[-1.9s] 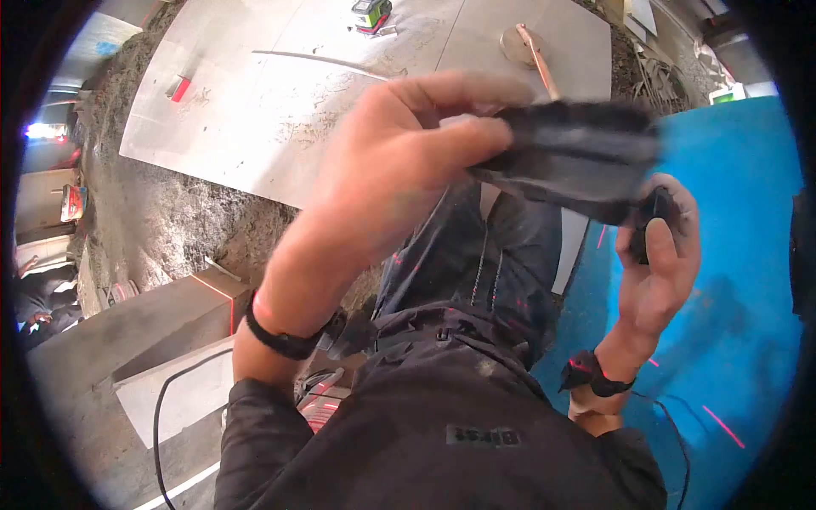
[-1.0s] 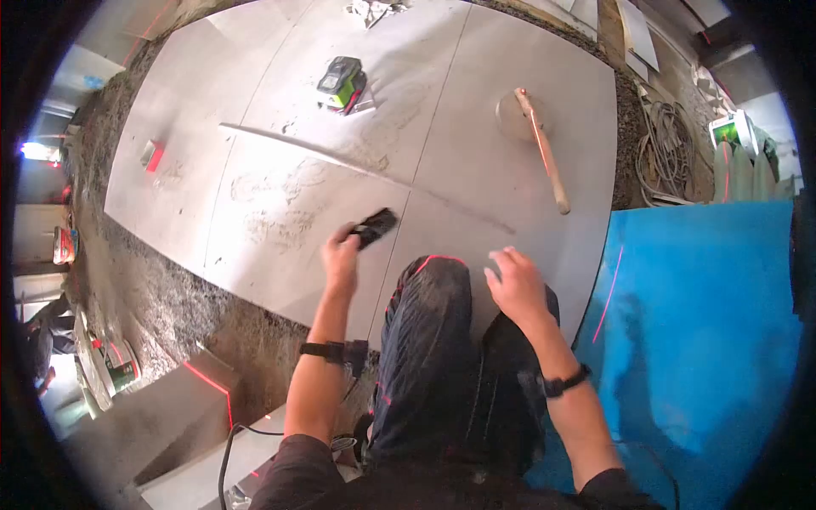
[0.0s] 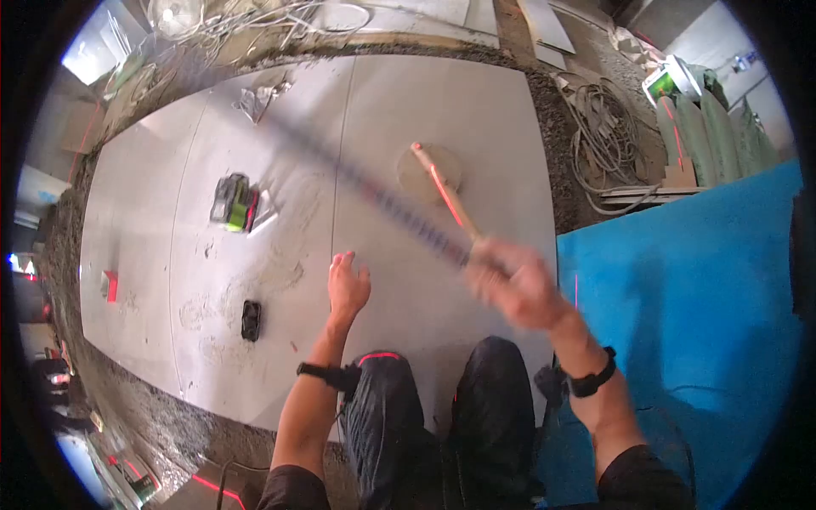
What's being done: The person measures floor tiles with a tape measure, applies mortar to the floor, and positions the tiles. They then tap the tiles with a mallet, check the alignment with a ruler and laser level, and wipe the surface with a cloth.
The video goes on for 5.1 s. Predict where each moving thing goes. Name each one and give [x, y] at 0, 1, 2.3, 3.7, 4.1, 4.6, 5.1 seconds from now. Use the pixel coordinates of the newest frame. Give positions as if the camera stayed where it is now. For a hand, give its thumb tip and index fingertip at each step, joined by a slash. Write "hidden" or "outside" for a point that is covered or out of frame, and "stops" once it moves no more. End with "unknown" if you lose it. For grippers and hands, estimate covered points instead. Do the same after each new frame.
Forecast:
steel measuring tape strip: [334, 166] [559, 15] [551, 22] [556, 25] [554, 25] [454, 56] [334, 131]
left hand: [360, 268]/[347, 254] [370, 138]/[353, 126] [373, 135]/[355, 124] [372, 135]/[354, 125] [371, 141]/[353, 129] [371, 140]/[348, 128] [368, 140]/[345, 127]
right hand: [469, 272]/[476, 280] [544, 43]/[548, 49] [539, 47]/[543, 51] [540, 47]/[544, 52] [540, 46]/[544, 52] [478, 91]/[484, 89] [449, 121]/[450, 121]

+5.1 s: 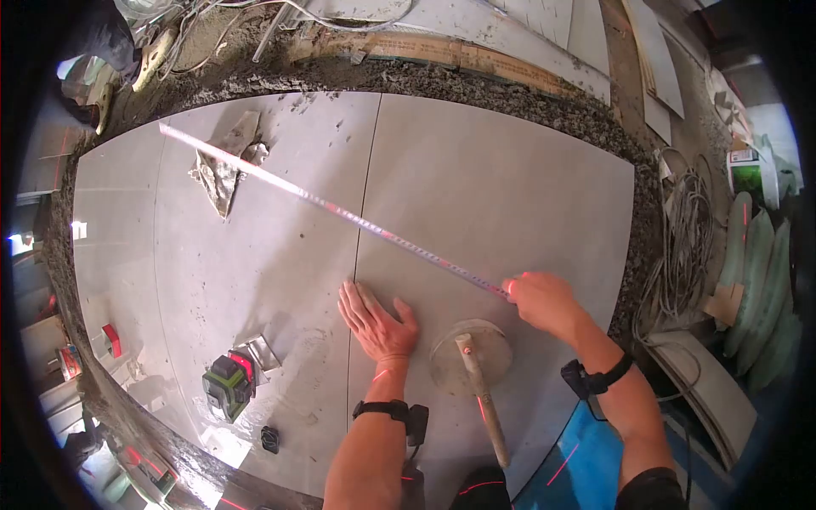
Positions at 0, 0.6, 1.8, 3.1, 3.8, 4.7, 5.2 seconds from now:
steel measuring tape strip: [344, 214] [363, 285] stops
round-headed mallet with wooden handle: [476, 376] [476, 376] [614, 351] [694, 194] [728, 215] [635, 82] [616, 70]
left hand: [394, 302]/[359, 282] [392, 304]/[364, 285] [514, 217]/[494, 191] [526, 223]/[496, 205] [528, 222]/[498, 203] [527, 226]/[503, 199] [529, 224]/[506, 196]
right hand: [520, 302]/[521, 300] [370, 162]/[375, 120] [587, 405]/[582, 407] [691, 189]/[688, 197] [729, 205]/[726, 215] [639, 86]/[639, 95] [618, 75]/[625, 88]

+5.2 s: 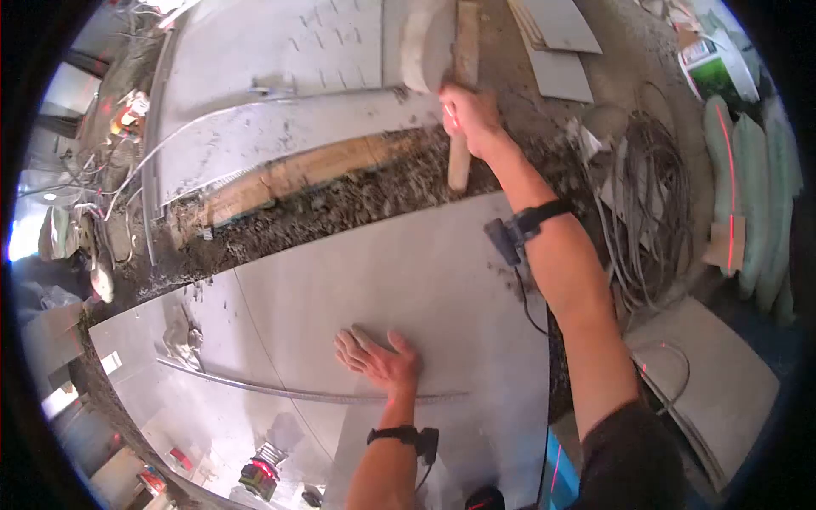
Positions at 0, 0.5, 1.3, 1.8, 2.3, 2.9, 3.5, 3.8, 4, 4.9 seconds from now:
round-headed mallet with wooden handle: [449, 70] [492, 65] [483, 72] [507, 75] [504, 65] [525, 87] [658, 144] [650, 167] [697, 194] [493, 434]
left hand: [394, 334]/[355, 326] [394, 333]/[354, 326] [392, 331]/[352, 323] [393, 332]/[353, 325] [393, 333]/[354, 324] [394, 332]/[356, 324] [394, 333]/[356, 328] [394, 333]/[357, 330] [391, 335]/[357, 331] [337, 432]/[322, 426]
right hand: [440, 91]/[454, 106] [483, 82]/[492, 91] outside/[483, 10] outside/[511, 13] [499, 69]/[507, 83] [539, 45]/[539, 63] [648, 142]/[647, 157] [636, 163]/[632, 176] [669, 188]/[664, 203] [496, 457]/[506, 454]

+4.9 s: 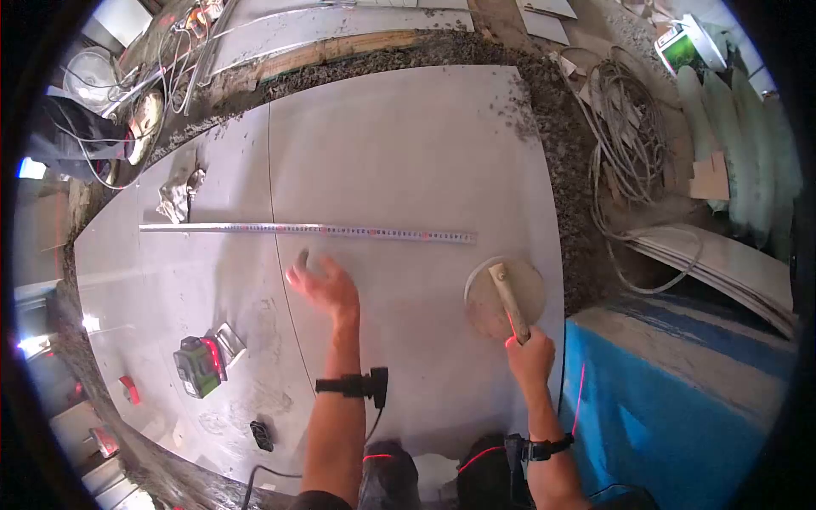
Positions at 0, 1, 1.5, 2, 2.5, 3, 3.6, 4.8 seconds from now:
steel measuring tape strip: [309, 229] [412, 78] outside [568, 1] [559, 8] [549, 12] stops
round-headed mallet with wooden handle: [506, 301] [509, 318] stops
left hand: [321, 257]/[305, 252] [364, 257]/[330, 254] [367, 256]/[331, 250] stops
right hand: [512, 338]/[523, 337] [478, 101]/[478, 96] [532, 36]/[537, 39] [528, 47]/[534, 52] stops

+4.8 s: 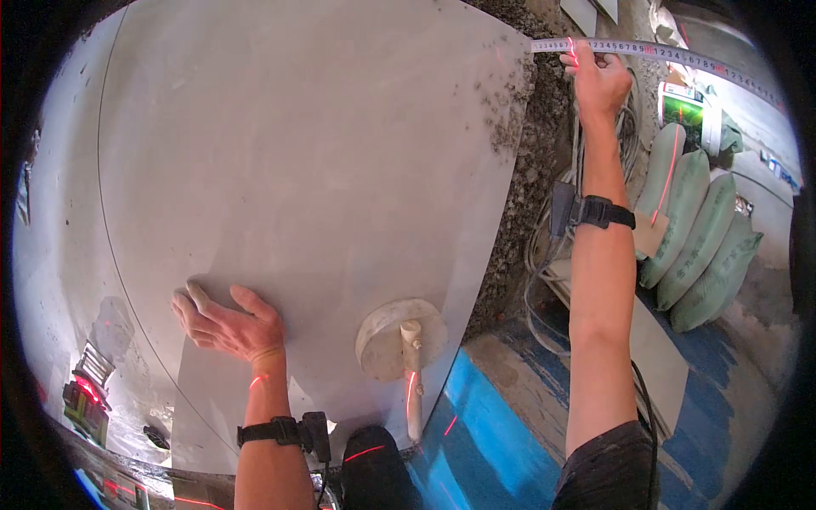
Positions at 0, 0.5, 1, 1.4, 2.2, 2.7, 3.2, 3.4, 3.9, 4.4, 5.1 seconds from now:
steel measuring tape strip: [663, 52] [663, 54] [666, 68] [664, 56] [565, 22] [574, 23] [577, 32] [585, 31] [600, 34] [596, 32] [576, 27]
left hand: [234, 287]/[187, 281] [235, 288]/[187, 281] [235, 287]/[188, 281] [234, 286]/[189, 279] [232, 287]/[187, 288] [378, 106]/[354, 79] [365, 102]/[362, 94] [369, 107]/[364, 102] [369, 109]/[361, 109] [432, 175]/[436, 146] [442, 193]/[451, 160]
right hand: [581, 38]/[575, 44] [582, 42]/[575, 46] [581, 49]/[577, 53] [581, 42]/[574, 44] [547, 42]/[551, 49] stops

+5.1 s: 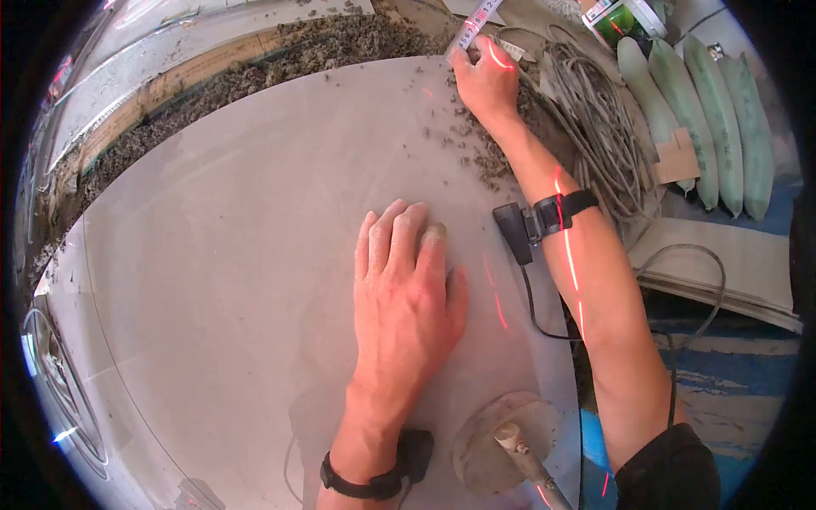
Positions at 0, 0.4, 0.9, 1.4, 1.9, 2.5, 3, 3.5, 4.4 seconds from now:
steel measuring tape strip: [478, 20] [481, 20] [481, 20] [483, 21] outside [341, 89] [302, 183] stops
round-headed mallet with wooden handle: [515, 451] [515, 451] [515, 451] [515, 451] [515, 451] [515, 451] [515, 451] [527, 462] [172, 376]
left hand: [452, 271]/[437, 229] [451, 270]/[436, 229] [449, 272]/[437, 228] [448, 273]/[437, 231] [428, 262]/[409, 220] [105, 228]/[72, 223] [199, 478]/[156, 465] stops
right hand: [455, 49]/[465, 50] [456, 49]/[466, 49] [455, 49]/[466, 48] [455, 48]/[464, 50] [466, 38]/[472, 32] [303, 429]/[310, 433] outside [517, 494]/[534, 471] [154, 432]/[154, 378]

